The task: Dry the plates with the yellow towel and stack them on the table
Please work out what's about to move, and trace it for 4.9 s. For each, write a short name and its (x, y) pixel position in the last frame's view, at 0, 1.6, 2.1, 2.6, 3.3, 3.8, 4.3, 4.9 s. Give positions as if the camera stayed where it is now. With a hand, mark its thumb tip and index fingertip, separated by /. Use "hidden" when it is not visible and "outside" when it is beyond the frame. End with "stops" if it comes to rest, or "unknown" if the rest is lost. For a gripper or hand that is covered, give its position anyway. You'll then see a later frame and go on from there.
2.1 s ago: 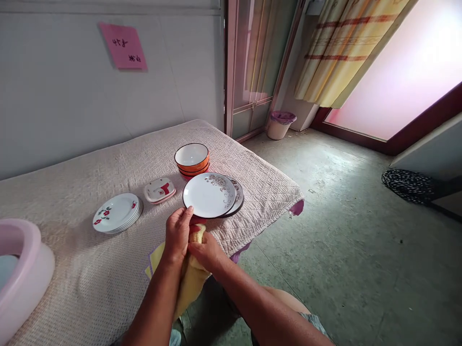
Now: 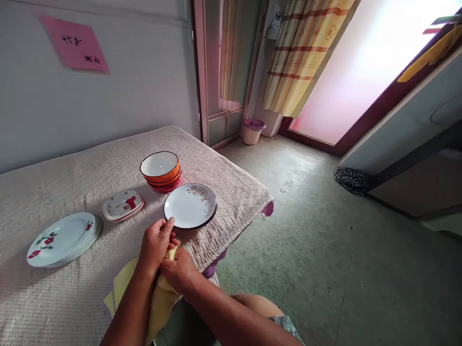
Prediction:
yellow towel: (159, 296) (155, 299) (145, 314) (126, 327) (71, 338) (59, 325) (58, 293) (25, 307)
left hand: (176, 218)/(171, 231) (170, 218)/(170, 229) (153, 229)/(156, 240) (126, 244)/(129, 254) (52, 280)/(60, 290) (28, 296)/(42, 302) (19, 303)/(73, 280) outside/(33, 295)
right hand: (161, 266)/(159, 259) (158, 265)/(159, 259) (144, 277)/(145, 272) (116, 291)/(119, 288) (65, 313)/(74, 302) (58, 291)/(76, 281) (62, 270)/(71, 262) (33, 283)/(37, 271)

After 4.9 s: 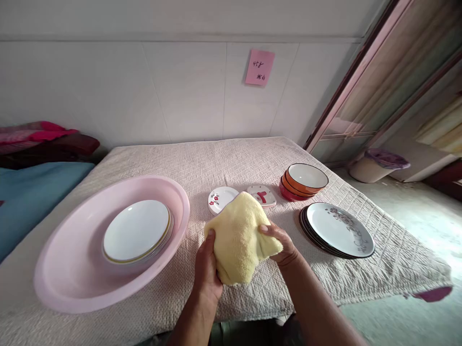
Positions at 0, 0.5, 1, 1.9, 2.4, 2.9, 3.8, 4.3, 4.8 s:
yellow towel: (240, 238) (238, 240) (243, 244) (254, 257) (242, 257) (241, 250) (246, 255) (241, 254) (240, 255)
left hand: (214, 228)/(224, 229) (206, 228)/(227, 229) (218, 228)/(226, 233) (234, 237)/(232, 239) (234, 246)/(231, 250) (218, 238)/(219, 243) (213, 254)/(212, 242) (119, 240)/(109, 243) (128, 242)/(111, 247)
right hand: (260, 229)/(246, 219) (260, 234)/(240, 227) (262, 249)/(249, 238) (269, 262)/(258, 255) (250, 259)/(244, 256) unknown

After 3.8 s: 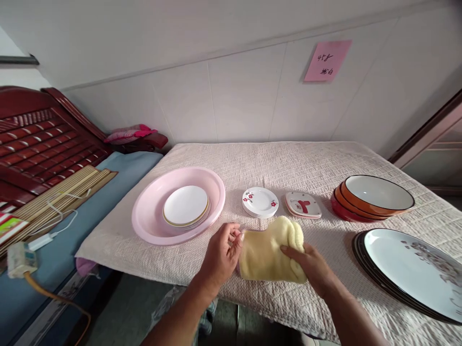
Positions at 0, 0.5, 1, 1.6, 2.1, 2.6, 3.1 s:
yellow towel: (272, 253) (267, 253) (267, 253) (266, 253) (266, 253) (284, 247) (309, 239)
plain white plate: (186, 205) (187, 204) (186, 204) (182, 200) (183, 180) (270, 217) (250, 217)
left hand: (240, 236)/(241, 228) (175, 207)/(169, 207) (179, 212)/(169, 211) (170, 203)/(165, 201) (169, 191)/(167, 183) (253, 217)/(255, 209) (240, 216)/(239, 207)

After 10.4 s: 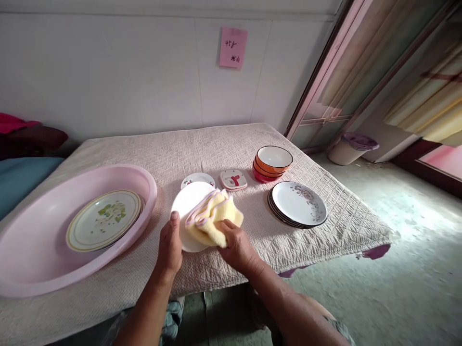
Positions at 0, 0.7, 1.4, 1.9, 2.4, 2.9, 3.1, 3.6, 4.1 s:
yellow towel: (213, 217) (223, 210) (230, 239) (246, 210) (237, 235) (237, 227) (219, 253) (215, 262) (220, 270)
plain white plate: (192, 213) (209, 241) (206, 206) (205, 223) (208, 206) (198, 212) (211, 208) (203, 216) (206, 224)
left hand: (178, 212)/(189, 209) (206, 241)/(211, 237) (189, 217)/(189, 207) (183, 213)/(186, 205) (182, 210)/(187, 201) (173, 206)/(175, 199) (186, 210)/(191, 204) (177, 206)/(179, 202) (178, 206)/(182, 203)
right hand: (218, 244)/(208, 235) (231, 231)/(230, 207) (228, 223)/(221, 216) (234, 223)/(235, 220) (228, 227)/(224, 210) (227, 230)/(223, 216) (220, 237)/(215, 218) (225, 238)/(218, 221) (230, 242)/(219, 223)

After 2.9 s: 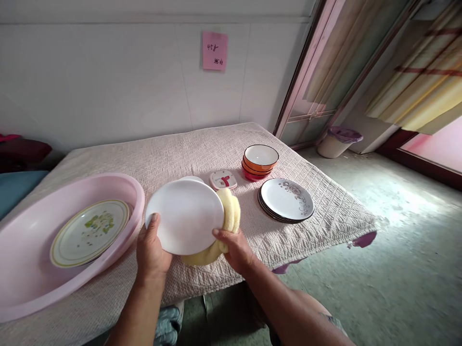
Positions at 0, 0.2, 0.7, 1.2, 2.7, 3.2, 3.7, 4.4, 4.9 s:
yellow towel: (225, 229) (207, 256) (204, 266) (209, 274) (221, 298) (211, 289) (199, 285) (197, 283) (192, 280)
plain white plate: (185, 216) (198, 211) (189, 221) (194, 228) (229, 224) (224, 227) stops
left hand: (159, 212)/(163, 205) (173, 216)/(180, 209) (163, 212)/(167, 208) (165, 212)/(171, 209) (211, 215)/(211, 216) (206, 216)/(204, 214) (199, 217)/(201, 214) (197, 218)/(200, 214) (188, 221)/(197, 220)
right hand: (215, 232)/(211, 218) (207, 240)/(203, 221) (213, 241)/(206, 224) (218, 244)/(208, 225) (236, 306)/(217, 281) (222, 297)/(210, 270) (207, 279)/(202, 264) (203, 271)/(202, 263) (202, 269)/(196, 254)

